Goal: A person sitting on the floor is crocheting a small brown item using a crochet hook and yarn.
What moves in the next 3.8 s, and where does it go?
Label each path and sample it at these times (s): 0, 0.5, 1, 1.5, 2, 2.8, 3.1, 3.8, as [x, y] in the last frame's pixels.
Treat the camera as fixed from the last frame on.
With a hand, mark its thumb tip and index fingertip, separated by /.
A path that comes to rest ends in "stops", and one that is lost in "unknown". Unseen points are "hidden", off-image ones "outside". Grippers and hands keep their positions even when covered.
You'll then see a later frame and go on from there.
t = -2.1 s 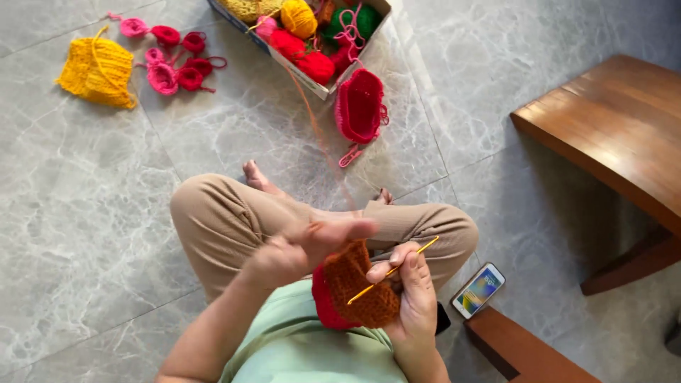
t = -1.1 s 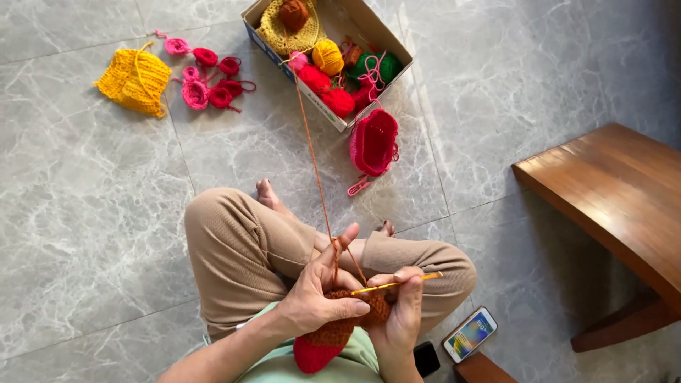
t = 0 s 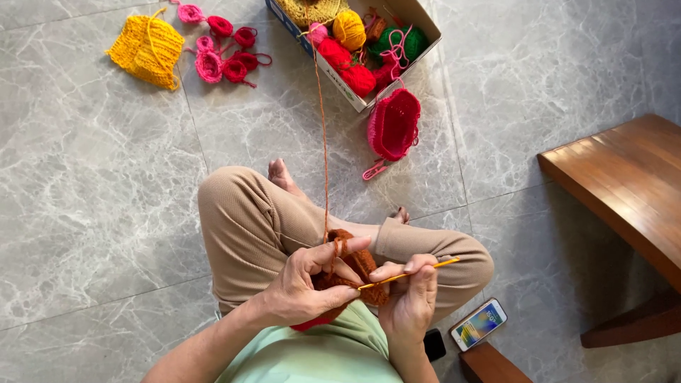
gold crochet hook: [408, 274] [421, 292] [393, 284] [408, 292] [406, 289] [424, 282] [417, 299] [412, 306]
brown and red crochet piece: [343, 279] [349, 274] [351, 287] [359, 273] [355, 288] [343, 279] [353, 285] [350, 289]
left hand: [352, 295]/[368, 243] [351, 282]/[370, 247] [368, 283]/[378, 227] [374, 287]/[386, 237] [375, 283]/[380, 218] [360, 291]/[364, 263] [374, 295]/[386, 225] [374, 305]/[376, 214]
right hand: [433, 272]/[413, 272] [432, 297]/[416, 289] [395, 301]/[397, 291] [425, 315]/[419, 295] [412, 309]/[409, 292] [447, 283]/[428, 280] [434, 316]/[419, 296] [423, 328]/[414, 305]

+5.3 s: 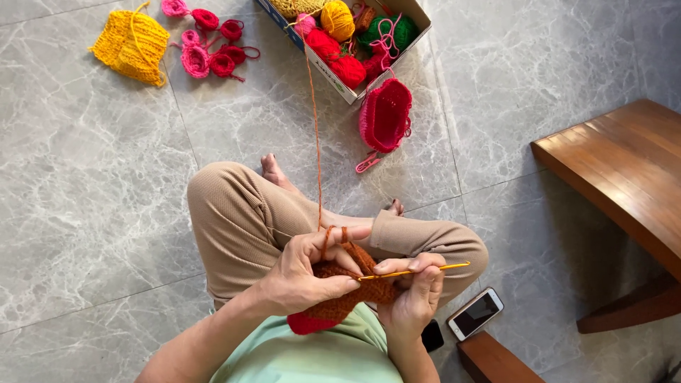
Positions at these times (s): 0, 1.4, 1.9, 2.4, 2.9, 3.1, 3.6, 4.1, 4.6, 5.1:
gold crochet hook: [414, 271] [401, 293] [401, 297] [431, 296] [415, 299] [415, 303] [404, 302] [428, 310] [415, 288] [410, 296]
brown and red crochet piece: [337, 289] [350, 299] [367, 269] [346, 272] [355, 273] [357, 284] [346, 280] [332, 284] [348, 281] [351, 287]
left hand: [350, 286]/[369, 236] [373, 300]/[386, 242] [379, 284]/[384, 231] [353, 284]/[349, 272] [383, 294]/[380, 213] [384, 293]/[361, 202] [367, 297]/[368, 202] [344, 297]/[377, 229] [376, 295]/[387, 226] [369, 291]/[378, 218]
right hand: [438, 274]/[418, 270] [411, 304]/[401, 289] [398, 303]/[403, 294] [449, 308]/[434, 293] [423, 313]/[413, 293] [417, 316]/[413, 296] [410, 321]/[406, 300] [447, 322]/[431, 306] [426, 302]/[414, 285] [408, 301]/[410, 295]

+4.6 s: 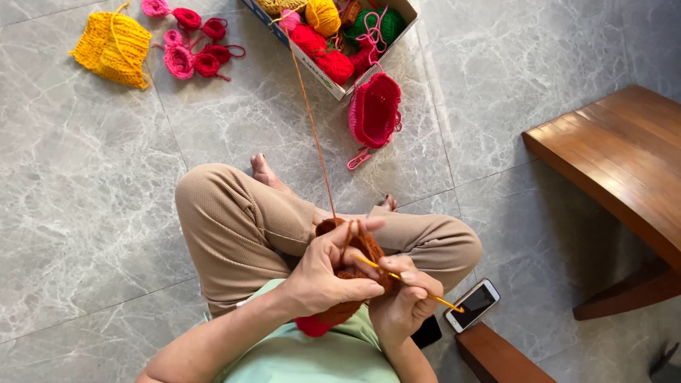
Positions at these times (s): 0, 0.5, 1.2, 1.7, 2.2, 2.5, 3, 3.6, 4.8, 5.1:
gold crochet hook: [410, 284] [405, 291] [420, 275] [383, 277] [433, 309] [394, 300] [434, 291] [419, 286] [406, 309] [423, 308]
brown and red crochet piece: [343, 280] [345, 285] [335, 286] [354, 273] [352, 283] [353, 291] [332, 280] [346, 285] [348, 297] [342, 302]
left hand: [371, 293]/[380, 223] [363, 289]/[370, 215] [349, 281]/[363, 225] [364, 279]/[362, 216] [359, 287]/[374, 246] [372, 298]/[375, 233] [349, 279]/[353, 265] [346, 267]/[336, 186] [365, 295]/[366, 205] [358, 301]/[364, 204]
right hand: [421, 298]/[409, 281] [403, 297]/[406, 291] [445, 279]/[424, 271] [375, 286]/[380, 282] [450, 325]/[435, 303] [389, 302]/[394, 297] [450, 300]/[434, 286] [433, 296]/[420, 282] [410, 323]/[408, 310] [442, 324]/[427, 301]

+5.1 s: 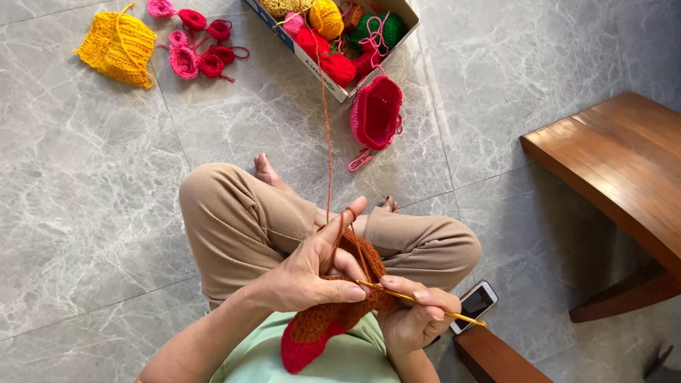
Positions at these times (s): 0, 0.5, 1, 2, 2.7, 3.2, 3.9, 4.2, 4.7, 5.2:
gold crochet hook: [420, 303] [431, 304] [415, 284] [412, 268] [413, 300] [417, 303] [383, 287] [421, 302] [392, 294] [426, 296]
brown and red crochet piece: [340, 298] [356, 277] [340, 280] [338, 282] [355, 269] [346, 276] [362, 268] [338, 279] [354, 275] [331, 284]
left hand: [357, 297]/[362, 201] [359, 307]/[357, 202] [358, 297]/[371, 210] [344, 287]/[362, 221] [348, 276]/[363, 226] [350, 279]/[362, 233] [368, 284]/[363, 222] [353, 280]/[361, 208] [371, 299]/[373, 221] [341, 294]/[369, 242]
right hand: [439, 319]/[425, 297] [447, 316]/[432, 298] [436, 288]/[417, 279] [434, 269]/[414, 264] [413, 305]/[410, 291] [427, 318]/[421, 298] [379, 285]/[384, 286] [429, 320]/[426, 299] [393, 302]/[399, 295] [444, 307]/[429, 290]

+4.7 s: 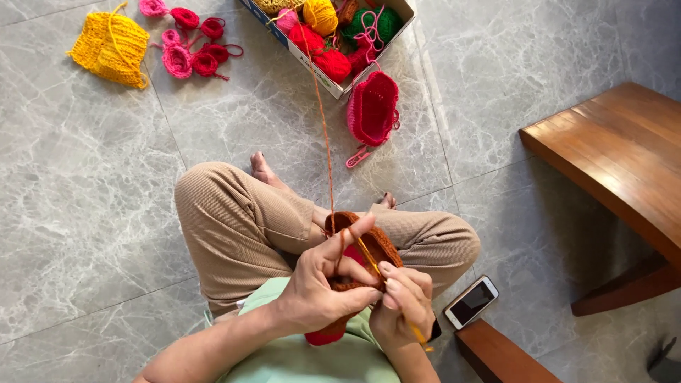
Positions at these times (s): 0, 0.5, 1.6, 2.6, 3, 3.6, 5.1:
gold crochet hook: [393, 294] [426, 296] [415, 274] [387, 279] [403, 266] [417, 288] [428, 297]
brown and red crochet piece: [353, 274] [331, 284] [331, 293] [345, 281] [335, 290] [354, 272] [348, 291]
left hand: [371, 299]/[372, 220] [341, 294]/[369, 241] [351, 302]/[381, 235] [355, 286]/[368, 227] [349, 278]/[367, 237] [345, 272]/[362, 242] [353, 292]/[361, 288]
right hand: [394, 302]/[400, 294] [445, 306]/[430, 289] [436, 274]/[416, 271] [382, 280]/[385, 279] [427, 269]/[410, 263] [424, 298]/[417, 284] [451, 302]/[434, 288]

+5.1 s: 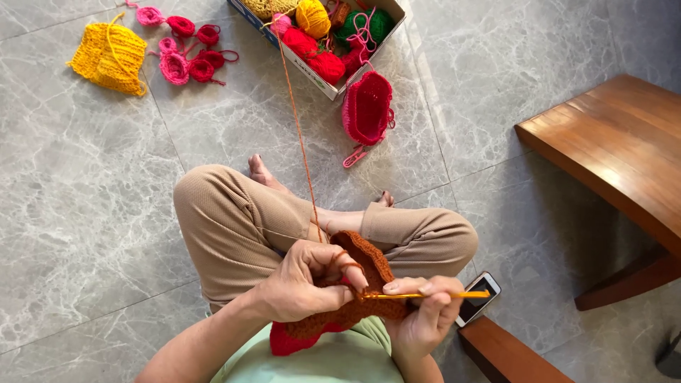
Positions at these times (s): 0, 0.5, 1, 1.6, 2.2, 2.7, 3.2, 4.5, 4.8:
gold crochet hook: [424, 296] [419, 313] [404, 279] [411, 288] [438, 342] [411, 289] [389, 298] [404, 286] [429, 294]
brown and red crochet piece: [343, 294] [356, 282] [341, 293] [335, 289] [353, 321] [368, 286] [366, 264] [357, 277] [351, 276]
left hand: [348, 295]/[356, 289] [351, 280]/[364, 263] [358, 284]/[359, 267] [338, 253]/[335, 252] [348, 287]/[343, 267] [382, 290]/[342, 187] [377, 300]/[357, 209] [363, 296]/[372, 222] [350, 294]/[367, 233]
right hand: [446, 300]/[429, 287] [423, 327]/[419, 307] [429, 287]/[413, 278] [434, 285]/[416, 284] [448, 348]/[426, 348] [429, 306]/[418, 289] [391, 308]/[394, 302] [424, 305]/[410, 286] [446, 305]/[430, 288]

